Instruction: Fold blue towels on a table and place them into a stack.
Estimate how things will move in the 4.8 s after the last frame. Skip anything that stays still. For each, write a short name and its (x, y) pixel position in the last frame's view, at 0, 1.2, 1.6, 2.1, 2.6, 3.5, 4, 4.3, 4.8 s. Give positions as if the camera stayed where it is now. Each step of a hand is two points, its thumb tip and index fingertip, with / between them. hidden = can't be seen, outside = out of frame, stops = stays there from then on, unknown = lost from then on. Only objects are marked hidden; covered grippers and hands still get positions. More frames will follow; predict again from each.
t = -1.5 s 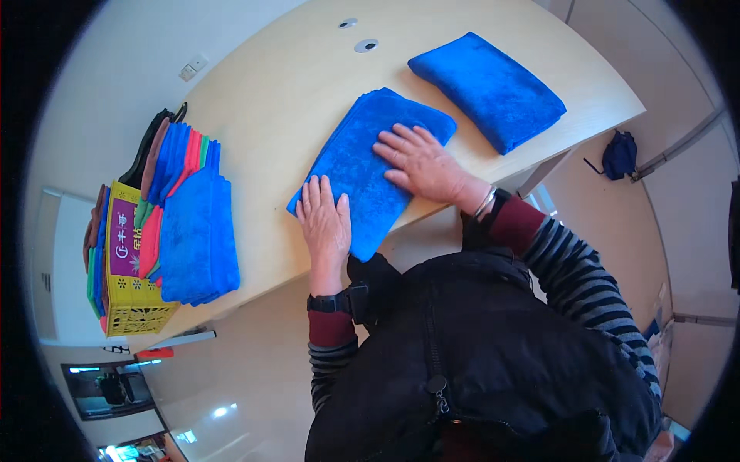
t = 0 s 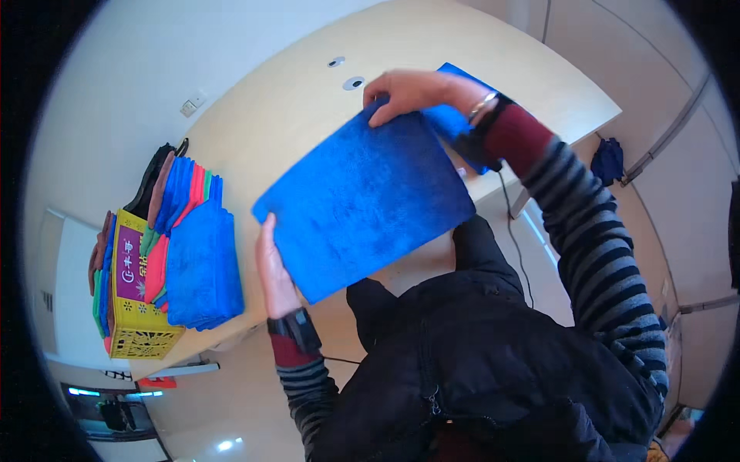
folded blue towel: (364, 199) (360, 196) (365, 191) (363, 194) (364, 193) (370, 190) (369, 184) (369, 185) (363, 188)
left hand: (271, 213)/(287, 210) (317, 252)/(310, 226) (329, 253)/(322, 232) (307, 225)/(301, 216) (325, 253)/(317, 239) (398, 165)/(388, 163) (351, 147)/(354, 149) (358, 151)/(358, 150) (366, 157)/(364, 157)
right hand: (375, 125)/(367, 110) (414, 154)/(395, 150) (429, 167)/(420, 162) (428, 197)/(418, 189) (447, 187)/(441, 184) (457, 193)/(455, 189) (441, 190)/(433, 183) (425, 175)/(423, 169) (404, 153)/(406, 148)

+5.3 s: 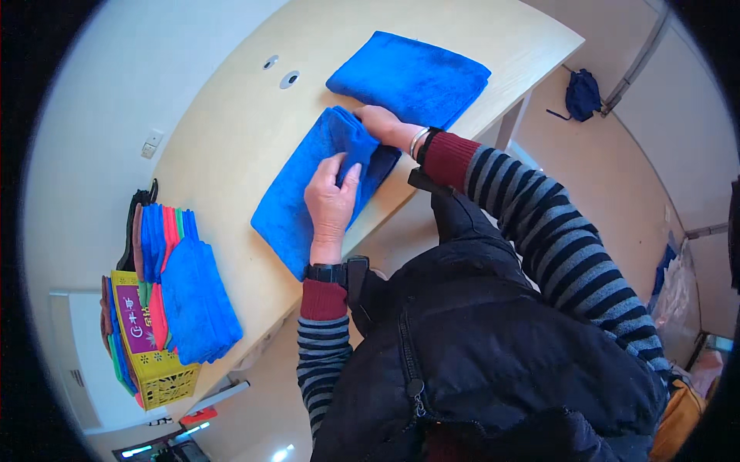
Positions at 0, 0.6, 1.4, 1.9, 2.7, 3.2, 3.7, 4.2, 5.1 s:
left hand: (354, 165)/(344, 156) (308, 204)/(301, 192) (301, 231)/(273, 221) (296, 202)/(273, 188) (321, 209)/(293, 192) (323, 227)/(294, 208) (282, 206)/(261, 194) (287, 210)/(261, 204) (316, 211)/(291, 198)
right hand: (348, 130)/(352, 126) (313, 189)/(305, 168) (348, 142)/(347, 121) (307, 161)/(301, 146) (306, 207)/(290, 190) (337, 161)/(327, 137) (305, 196)/(291, 171) (318, 175)/(309, 149) (313, 201)/(295, 179)

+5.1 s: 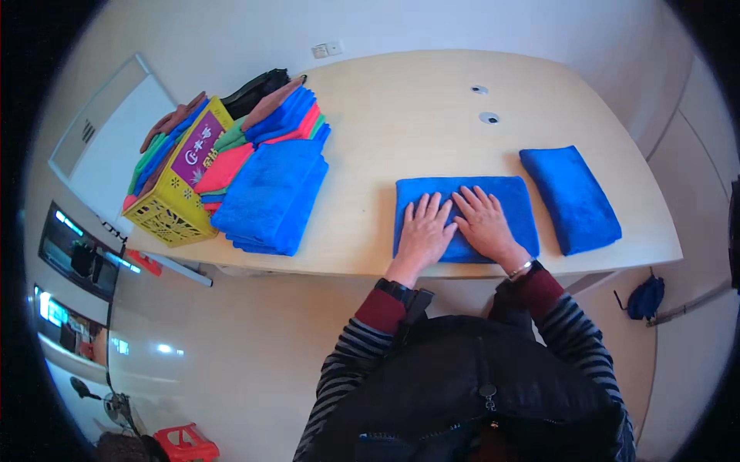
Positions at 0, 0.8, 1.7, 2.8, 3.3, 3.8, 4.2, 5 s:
left hand: (454, 228)/(444, 201) (427, 222)/(409, 197) (432, 227)/(417, 201) (453, 233)/(446, 207) (454, 223)/(445, 196) (450, 220)/(441, 193) (434, 206)/(422, 181) (451, 235)/(442, 205)
right hand: (457, 219)/(459, 193) (506, 211)/(512, 188) (460, 214)/(462, 189) (455, 231)/(457, 203) unknown

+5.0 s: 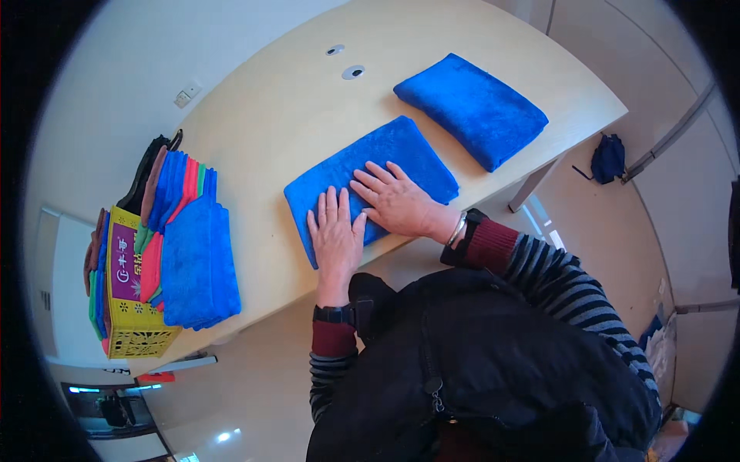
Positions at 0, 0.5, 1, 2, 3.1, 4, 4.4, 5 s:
folded blue towel: (370, 188) (370, 188) (370, 188) (370, 188) (370, 188) (371, 173) (358, 176) (358, 176)
left hand: (359, 214)/(336, 190) (335, 215)/(312, 193) (336, 198)/(314, 177) unknown
right hand: (362, 211)/(353, 181) (389, 171)/(385, 140) (371, 169)/(369, 141) (379, 172)/(376, 145) (347, 181)/(341, 155) (392, 158)/(391, 133) (375, 195)/(365, 164) (352, 217)/(352, 204)

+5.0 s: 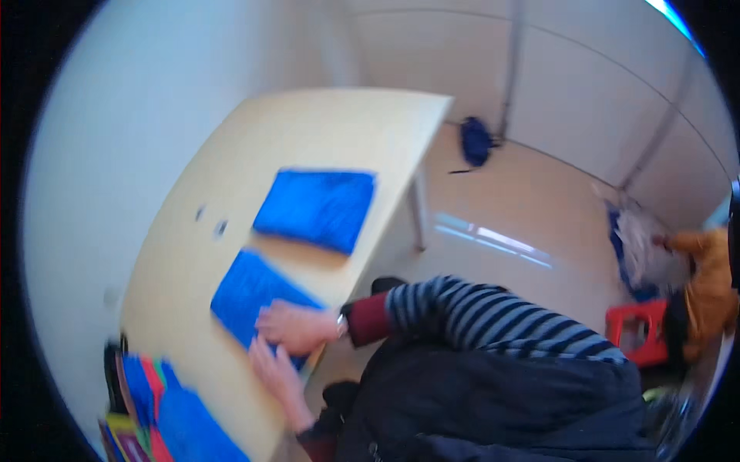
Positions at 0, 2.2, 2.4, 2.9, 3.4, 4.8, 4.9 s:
left hand: (279, 346)/(261, 336) (282, 371)/(267, 354) (287, 379)/(271, 359) outside outside (306, 362)/(277, 346) (305, 362)/(279, 344)
right hand: (279, 348)/(274, 337) (286, 329)/(269, 312) (286, 332)/(269, 315) (281, 335)/(262, 321) (282, 332)/(262, 317) (283, 329)/(264, 309) (282, 346)/(262, 326)

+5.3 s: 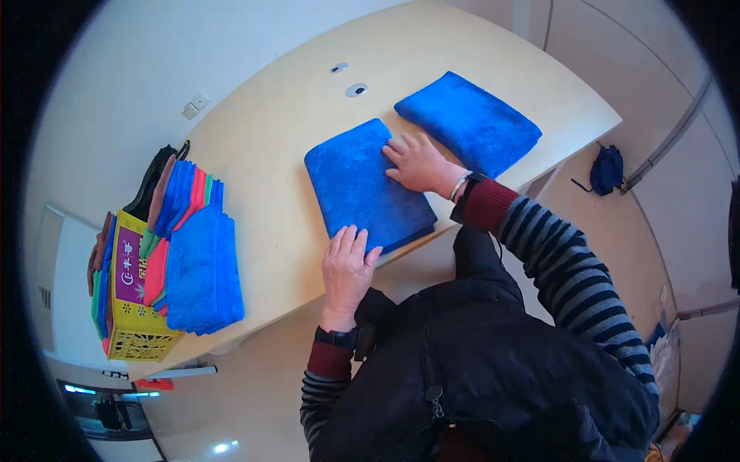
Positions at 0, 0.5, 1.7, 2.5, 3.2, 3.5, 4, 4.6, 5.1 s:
left hand: (369, 250)/(361, 224) (365, 211)/(340, 190) (363, 217)/(354, 216) (316, 214)/(295, 204) (313, 203)/(299, 193) (332, 201)/(320, 184) (359, 178)/(345, 163) (336, 189)/(317, 181) (323, 207)/(307, 200)
right hand: (387, 174)/(383, 148) (359, 180)/(350, 158) (410, 177)/(399, 156) (394, 182)/(396, 153) (390, 168)/(396, 143) (372, 186)/(369, 158) (378, 179)/(369, 157) (399, 163)/(394, 142) (417, 165)/(410, 143)

